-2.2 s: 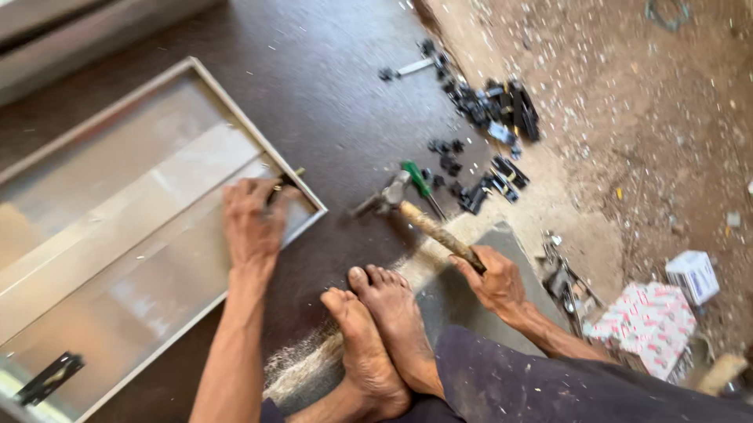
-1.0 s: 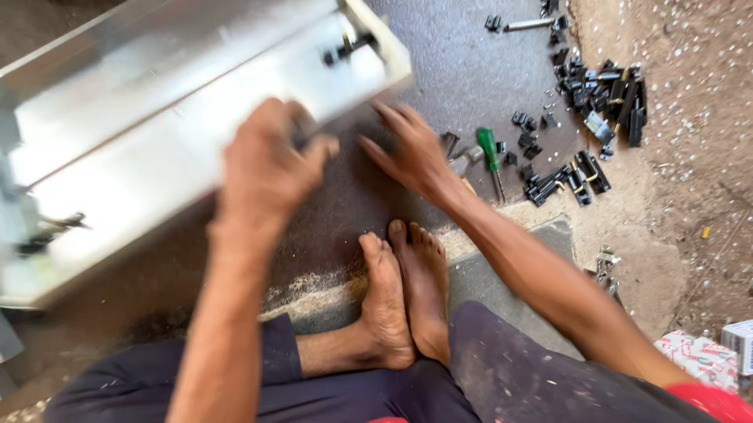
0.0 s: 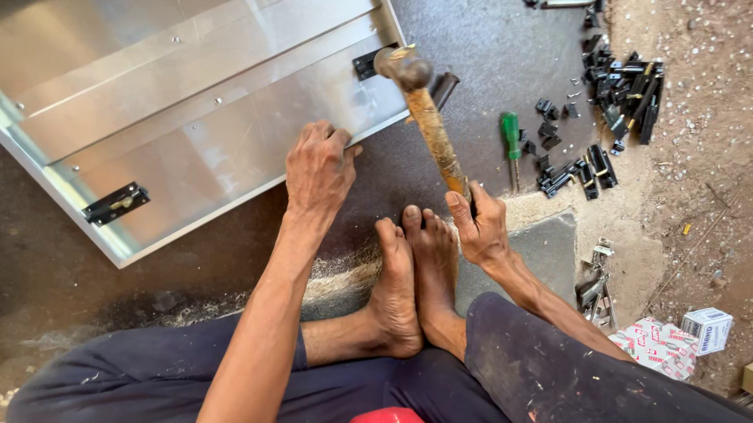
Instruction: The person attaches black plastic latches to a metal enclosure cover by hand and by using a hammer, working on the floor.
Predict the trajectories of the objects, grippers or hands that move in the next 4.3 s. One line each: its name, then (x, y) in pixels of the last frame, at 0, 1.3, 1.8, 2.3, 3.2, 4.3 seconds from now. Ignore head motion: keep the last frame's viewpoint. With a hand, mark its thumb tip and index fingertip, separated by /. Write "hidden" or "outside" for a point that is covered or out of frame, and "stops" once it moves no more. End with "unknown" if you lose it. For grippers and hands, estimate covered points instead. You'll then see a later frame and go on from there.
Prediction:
rectangular metal enclosure cover: (177, 76) (182, 66) (187, 65) (177, 63) (177, 63) (201, 61)
wooden-handled hammer: (433, 132) (424, 134) (412, 131) (475, 150) (452, 116) (495, 4)
left hand: (357, 149)/(346, 144) (356, 49)/(335, 39) (361, 56)/(334, 48) (360, 65)/(342, 48) (349, 54)/(335, 35) (364, 84)/(352, 47)
right hand: (450, 194)/(458, 204) (450, 189)/(457, 206) (444, 187)/(447, 208) (484, 211)/(481, 227) (522, 127)/(512, 98) (561, 28)/(558, 63)

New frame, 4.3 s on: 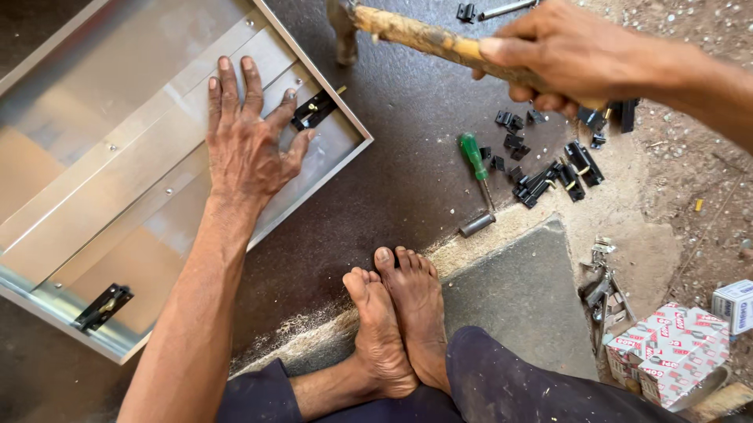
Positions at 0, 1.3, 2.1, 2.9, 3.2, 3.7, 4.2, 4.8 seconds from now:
wooden-handled hammer: (424, 38) (408, 151) (450, 221) (444, 172) (492, 128) (426, 165) (426, 161) (440, 182)
thin silver metal punch: (506, 9) (506, 9) (471, 2) (284, 119) (291, 131) (232, 114) (293, 136) (288, 104)
left hand: (314, 134)/(295, 99) (295, 112)/(292, 106) (469, 30)/(474, 27) (296, 115)/(302, 100) (302, 124)/(301, 106) (265, 95)/(269, 93) (310, 127)/(309, 114) (308, 120)/(296, 96)
right hand: (491, 57)/(501, 86) (459, 207)/(456, 187) (474, 268)/(478, 278) (476, 226)/(479, 240) (517, 224)/(497, 213) (448, 219)/(457, 239) (455, 229)/(465, 244) (466, 235)/(474, 256)

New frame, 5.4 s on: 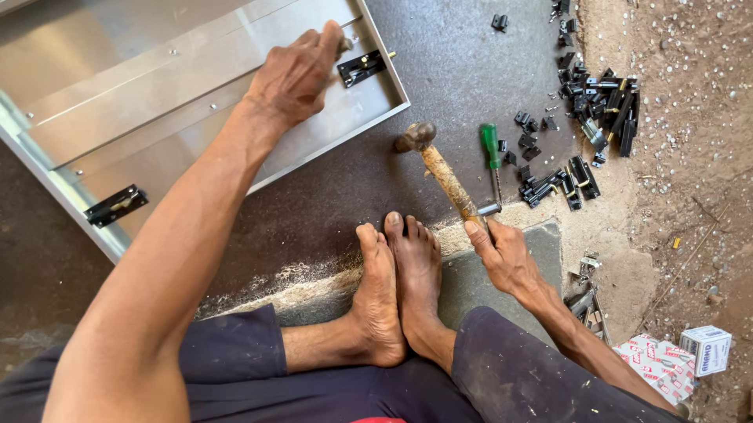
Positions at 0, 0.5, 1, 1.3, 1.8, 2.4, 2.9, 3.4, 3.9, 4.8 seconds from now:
rectangular metal enclosure cover: (177, 76) (177, 76) (177, 76) (177, 76) (228, 77) (196, 103) (206, 75) (178, 74) stops
wooden-handled hammer: (448, 182) (449, 172) (455, 165) (460, 169) (466, 159) (468, 163) (466, 179) (470, 209) (473, 208) (464, 196)
thin silver metal punch: (342, 46) (354, 64) (368, 17) (267, 188) hidden hidden (230, 171) (362, 158) (368, 174) (368, 174)
left hand: (327, 69)/(326, 51) (344, 56)/(335, 56) (356, 44)/(355, 18) (306, 202)/(268, 195) (263, 115)/(180, 88) (270, 129)/(229, 97) (267, 195)/(228, 176) (386, 154)/(357, 155) (363, 105)/(348, 66) (375, 130)/(353, 75)
right hand: (471, 227)/(482, 253) (472, 218)/(485, 245) (483, 215)/(492, 244) (486, 216)/(494, 244) (493, 206)/(499, 234) (491, 208)/(498, 234) (490, 225)/(504, 247) (491, 254)/(505, 273) (492, 254)/(504, 276) (479, 237)/(484, 257)

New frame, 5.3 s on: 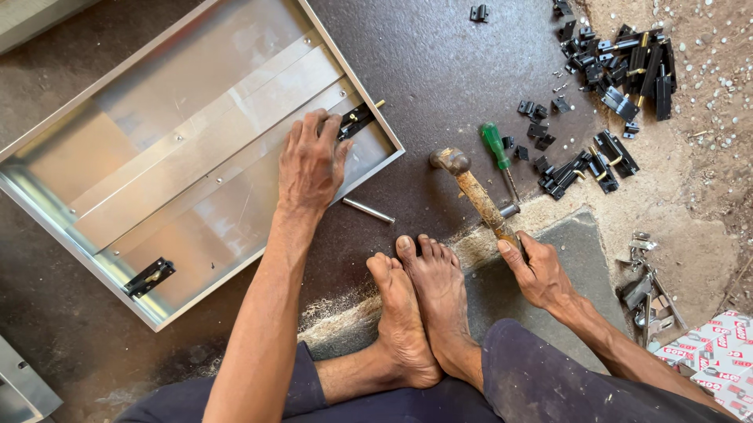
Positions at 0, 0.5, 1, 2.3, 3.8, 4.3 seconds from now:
rectangular metal enclosure cover: (188, 156) (188, 156) (188, 156) (191, 164) outside (163, 152)
wooden-handled hammer: (482, 203) (484, 203) (483, 201) (480, 199) (390, 91) (487, 165)
left hand: (353, 148)/(337, 116) (340, 141)/(336, 118) (353, 144)/(339, 108) (331, 205)/(319, 207) outside (314, 201)/(287, 185)
right hand: (503, 246)/(516, 264) (505, 244)/(516, 262) (504, 246)/(516, 265) (503, 245)/(511, 265) (422, 143)/(435, 165) (513, 213)/(529, 231)

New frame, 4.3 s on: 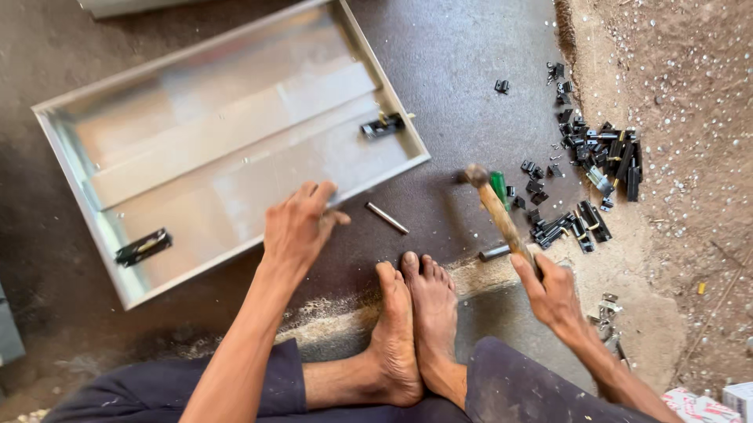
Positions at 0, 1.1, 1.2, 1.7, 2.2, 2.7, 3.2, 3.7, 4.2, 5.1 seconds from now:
wooden-handled hammer: (499, 215) (504, 228) (503, 227) (497, 243) (497, 260) (497, 260) (497, 260) (497, 260) (497, 260) (466, 206)
left hand: (353, 213)/(331, 194) (386, 126)/(367, 113) (379, 127)/(366, 116) (378, 148)/(369, 122) (395, 200)/(375, 154) (392, 171)/(372, 139) (405, 207)/(367, 140) (389, 209)/(360, 168) (360, 154)/(327, 142) (357, 170)/(352, 170)
right hand: (517, 261)/(528, 281) (518, 275)/(524, 294) (518, 274)/(525, 292) (514, 288)/(524, 279) (565, 159)/(565, 156) (505, 209)/(507, 205) (570, 83)/(577, 83) (573, 127)/(566, 131) (387, 153)/(392, 123) (494, 260)/(497, 260)

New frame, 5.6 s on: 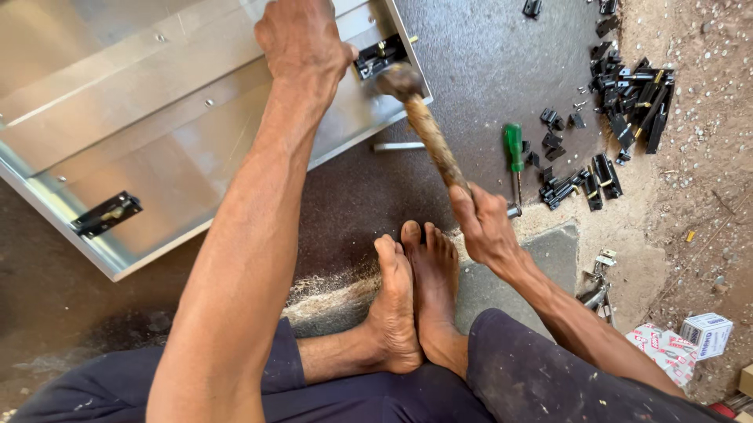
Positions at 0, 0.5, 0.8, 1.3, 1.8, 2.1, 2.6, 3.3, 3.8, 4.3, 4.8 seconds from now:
wooden-handled hammer: (433, 141) (459, 141) (459, 51) (449, 15) (450, 21) (490, 112) (457, 107) (452, 114) (457, 112) (479, 114) (444, 172)
thin silver metal punch: (399, 146) (399, 146) (399, 146) (412, 140) (355, 55) (379, 49) (377, 58) (384, 59) outside outside (331, 31)
left hand: (347, 47)/(322, 19) (349, 46)/(319, 26) (367, 102)/(368, 101) (393, 163)/(397, 137) (357, 65)/(359, 51) (369, 64)/(376, 43) (360, 67)/(371, 54) (365, 64)/(369, 58) (351, 39)/(314, 8) (359, 54)/(315, 2) (369, 68)/(330, 42)
right hand: (462, 189)/(462, 210) (479, 195)/(474, 218) (446, 128)/(462, 144) (407, 82)/(434, 77) (434, 94)/(453, 108) (500, 179)/(500, 191) (503, 182)/(495, 206) (495, 186)/(500, 215) (493, 179)/(484, 206) (500, 180)/(491, 207) (474, 221)/(466, 232)

